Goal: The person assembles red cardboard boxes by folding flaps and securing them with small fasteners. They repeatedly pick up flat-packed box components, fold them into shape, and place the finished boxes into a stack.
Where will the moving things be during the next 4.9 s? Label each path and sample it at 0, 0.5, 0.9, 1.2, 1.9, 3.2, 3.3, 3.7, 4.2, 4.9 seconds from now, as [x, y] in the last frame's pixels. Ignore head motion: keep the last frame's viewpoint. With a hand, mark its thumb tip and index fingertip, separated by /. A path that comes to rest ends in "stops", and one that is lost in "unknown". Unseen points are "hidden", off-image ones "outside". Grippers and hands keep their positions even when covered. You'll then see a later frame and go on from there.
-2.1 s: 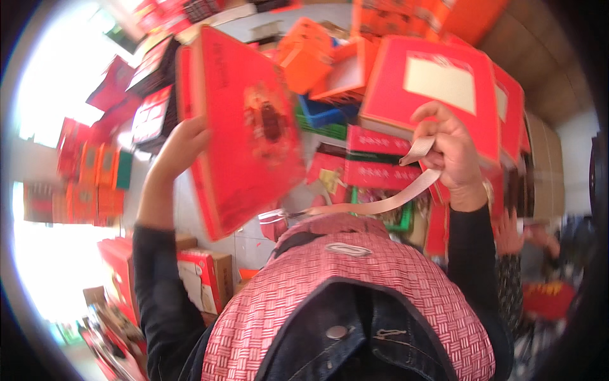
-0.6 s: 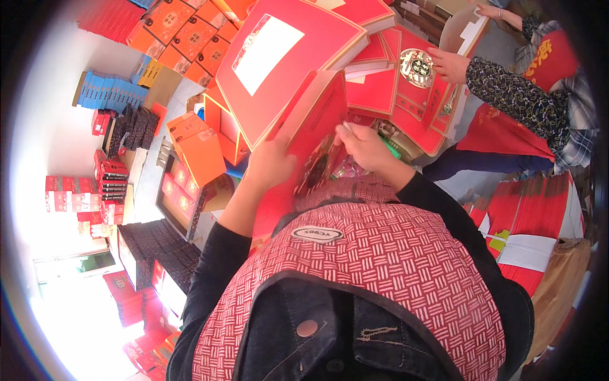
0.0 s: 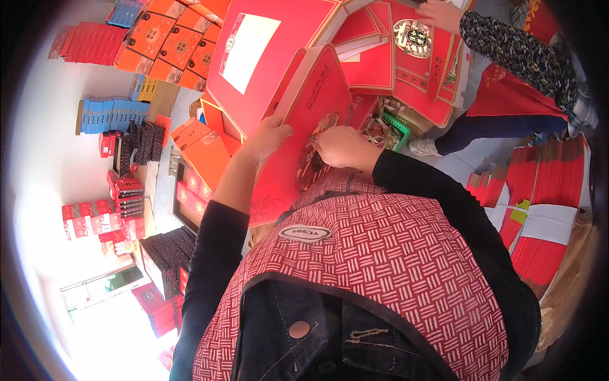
red gift bag with round emblem: [300, 138] [300, 137] [299, 137] [300, 134] [302, 134] [333, 111] [332, 112] [324, 121] [295, 137] [279, 145]
beige ribbon handle: [314, 145] [310, 122] [315, 120] [314, 106] hidden [363, 112] [360, 111] [360, 104] [415, 114] [302, 138]
left hand: [289, 130]/[297, 115] [296, 128]/[302, 118] [294, 118]/[302, 98] [294, 116]/[305, 96] [297, 118]/[306, 97] [350, 110]/[350, 107] [351, 109]/[351, 105] [328, 167]/[330, 149] [276, 160]/[270, 151] [269, 163]/[269, 153]
right hand: [317, 146]/[329, 148] [307, 119]/[315, 123] [317, 110]/[316, 116] [312, 102]/[313, 107] [313, 102]/[315, 109] [360, 98]/[361, 98] [360, 98]/[362, 97] [357, 95]/[361, 92] [500, 131]/[497, 141] [292, 162]/[295, 166]

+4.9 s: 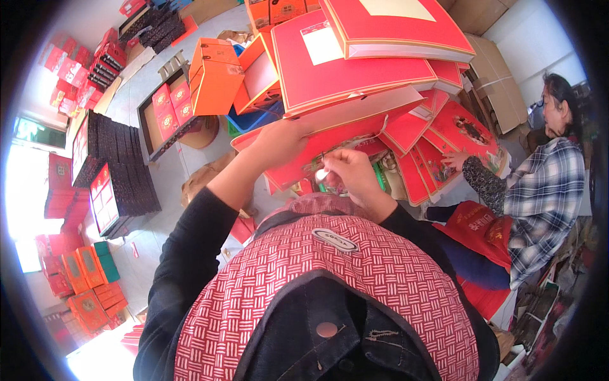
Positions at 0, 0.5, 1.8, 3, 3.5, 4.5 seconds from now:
red gift bag with round emblem: [324, 133] [323, 132] [334, 135] [341, 139] [342, 153] [356, 180]
beige ribbon handle: [352, 145] [361, 142] [323, 162] [326, 168] hidden hidden
left hand: [305, 141]/[308, 132] [307, 142]/[313, 132] [309, 163]/[311, 153] [326, 148]/[328, 158] [319, 201]/[318, 182] [343, 207]/[340, 199]
right hand: [328, 156]/[326, 160] [321, 142]/[319, 148] [328, 152]/[328, 150] [331, 175]/[330, 182] [333, 179]/[330, 174] [372, 198]/[375, 180]

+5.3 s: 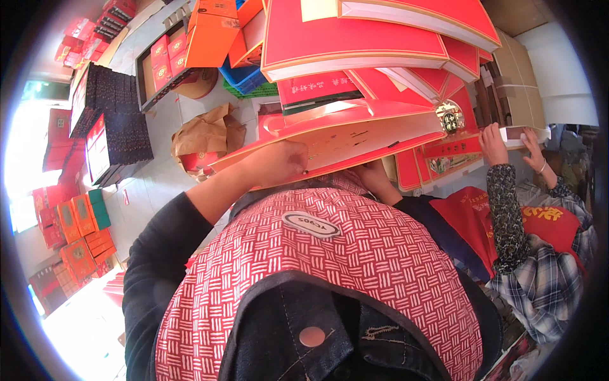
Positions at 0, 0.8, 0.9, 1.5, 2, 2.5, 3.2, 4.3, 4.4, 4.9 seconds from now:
red gift bag with round emblem: [328, 143] [297, 142] [299, 147] [124, 322] [109, 353] [127, 334] [120, 306] hidden hidden hidden
beige ribbon handle: hidden hidden hidden [104, 307] [128, 323] [141, 331] hidden hidden hidden hidden
beige ribbon handle: hidden hidden hidden hidden hidden hidden hidden [385, 147] [383, 145] [313, 165]
left hand: [299, 170]/[299, 168] [265, 170]/[266, 164] [273, 178]/[272, 177] [115, 363]/[114, 362] [142, 367]/[137, 364] [168, 354]/[172, 357] [247, 250]/[249, 244] [270, 218]/[270, 219] [269, 215]/[270, 216] [321, 176]/[321, 182]
right hand: [345, 160]/[351, 142] [398, 147]/[387, 138] [408, 145]/[395, 133] [207, 229]/[199, 222] [178, 280]/[173, 277] [189, 263]/[189, 257] [296, 223]/[300, 221] [391, 148]/[389, 148] [386, 146]/[386, 145] [314, 188]/[315, 184]

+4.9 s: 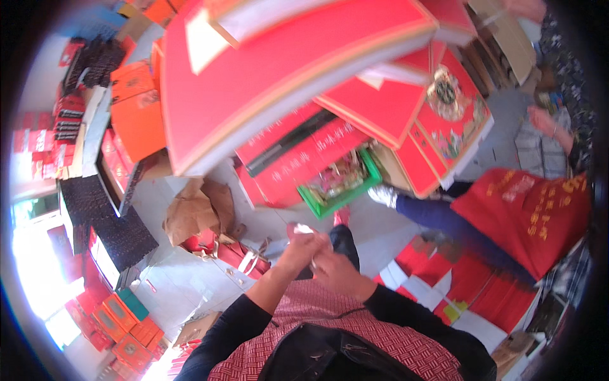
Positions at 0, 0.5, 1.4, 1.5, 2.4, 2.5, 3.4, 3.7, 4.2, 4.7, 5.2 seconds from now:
red gift bag with cream label: hidden outside outside outside [251, 106] [268, 136] [142, 310] [142, 310] [360, 194] [289, 177] [287, 172]
beige ribbon handle: [304, 233] [324, 223] [164, 164] [175, 164] [100, 204] [99, 208] [100, 318] hidden hidden [348, 234] [318, 204]
left hand: [319, 240]/[322, 244] [285, 190]/[298, 199] [93, 133]/[99, 129] [105, 130]/[113, 128] [98, 201]/[111, 168] [129, 240]/[124, 206] [74, 327]/[71, 267] unknown
right hand: [314, 266]/[313, 260] [356, 234]/[352, 219] outside outside [419, 243]/[424, 175] [403, 237]/[405, 187] [181, 334]/[159, 323] outside unknown

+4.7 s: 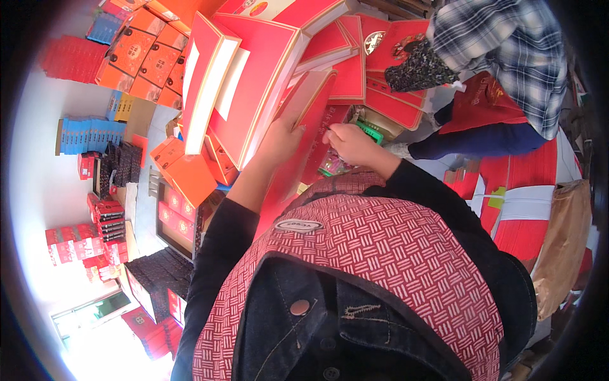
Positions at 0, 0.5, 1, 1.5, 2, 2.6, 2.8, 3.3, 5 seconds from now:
red gift bag with cream label: [297, 138] [296, 138] [300, 139] [305, 128] [307, 127] [325, 130] [317, 126] [301, 126] [285, 141]
beige ribbon handle: [329, 136] [308, 130] [322, 141] [323, 128] [329, 138] [339, 135] [341, 134] [346, 132] [308, 127]
left hand: [303, 127]/[305, 119] [299, 130]/[304, 124] [311, 129]/[320, 125] [302, 118]/[307, 121] [323, 126]/[325, 132] [329, 133]/[328, 133] [337, 151]/[329, 128] [312, 121]/[308, 122] [270, 175]/[267, 167]
right hand: [328, 132]/[330, 144] [307, 131]/[314, 143] [313, 136]/[313, 139] [323, 137]/[323, 140] [330, 141]/[331, 139] [334, 140]/[335, 143] [336, 139]/[339, 137] [371, 160]/[374, 165] [285, 169]/[290, 169]

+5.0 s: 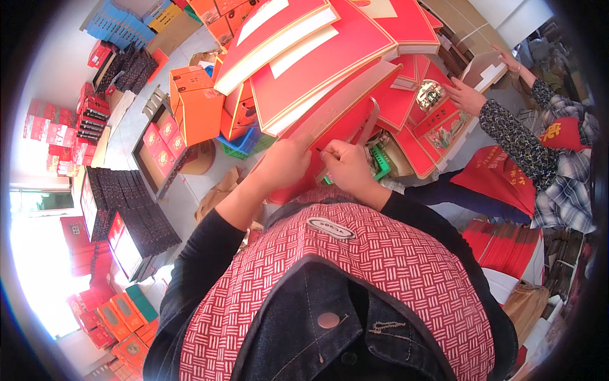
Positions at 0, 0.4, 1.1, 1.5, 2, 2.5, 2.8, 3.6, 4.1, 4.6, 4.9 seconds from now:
red gift bag with cream label: [328, 129] [331, 121] [339, 127] [344, 134] [354, 139] [350, 148] [350, 151] [347, 154] [347, 142] [319, 152] [280, 202]
beige ribbon handle: [366, 129] [366, 124] [367, 141] [334, 174] hidden hidden hidden hidden hidden hidden hidden
left hand: [307, 151]/[307, 142] [308, 153]/[313, 138] [326, 156]/[328, 161] [323, 154]/[328, 158] [334, 173]/[334, 173] [332, 176]/[333, 175] [334, 184]/[335, 181] [326, 187]/[329, 184] [367, 171]/[362, 154] [274, 177]/[291, 165] [247, 240]/[250, 229]
right hand: [324, 153]/[327, 156] [321, 152]/[323, 154] [330, 159]/[328, 172] [340, 167]/[337, 180] [343, 171]/[336, 171] [347, 187]/[340, 182] [350, 190]/[342, 183] [343, 184]/[343, 169] [332, 176]/[330, 166] [376, 168]/[373, 170] [361, 164]/[361, 167]

